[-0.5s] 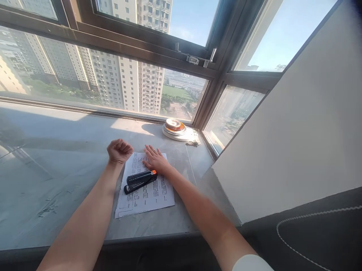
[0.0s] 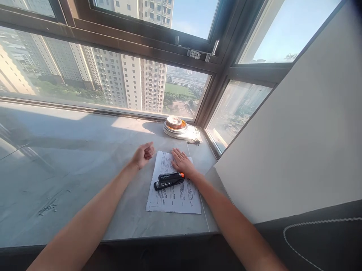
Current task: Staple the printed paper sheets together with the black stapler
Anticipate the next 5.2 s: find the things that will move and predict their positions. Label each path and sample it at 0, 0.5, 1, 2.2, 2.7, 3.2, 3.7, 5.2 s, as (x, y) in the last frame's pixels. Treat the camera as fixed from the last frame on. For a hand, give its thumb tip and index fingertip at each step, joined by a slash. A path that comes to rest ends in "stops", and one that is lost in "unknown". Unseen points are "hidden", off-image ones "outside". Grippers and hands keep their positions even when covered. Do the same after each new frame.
black stapler: (169, 181) (169, 179) (168, 179) (177, 163) (178, 166) (178, 166) (178, 166) (180, 158)
left hand: (153, 143)/(144, 151) (160, 147)/(162, 152) (152, 145)/(161, 148) (163, 147)/(167, 154) (162, 147)/(167, 155) (163, 147)/(166, 154) (162, 145)/(167, 155) (158, 142)/(166, 150)
right hand: (171, 162)/(170, 152) (180, 155)/(173, 157) (173, 161)/(172, 165) (175, 168)/(176, 164) (187, 160)/(181, 158) (191, 166)/(181, 163) (190, 166)/(182, 162) (179, 162)/(175, 155)

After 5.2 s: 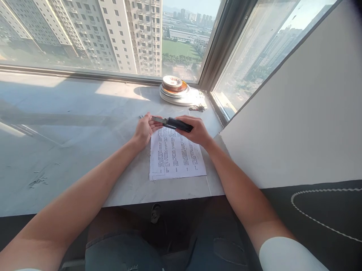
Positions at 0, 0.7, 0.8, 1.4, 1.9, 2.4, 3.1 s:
black stapler: (177, 124) (175, 117) (180, 117) (175, 136) stops
strip of staples: hidden (153, 123) (152, 122) (160, 117) (167, 125) (177, 122) (182, 113)
left hand: (150, 108)/(161, 118) (152, 114)/(161, 113) (151, 114)/(158, 111) (165, 118)/(157, 113) (170, 127)/(162, 124) (145, 120)/(148, 115) (145, 122)/(148, 120)
right hand: (177, 130)/(172, 122) (177, 123)/(168, 117) (181, 120)/(177, 113) (171, 128)/(168, 126) (170, 129)/(169, 127) (181, 121)/(181, 123) (185, 112)/(183, 116)

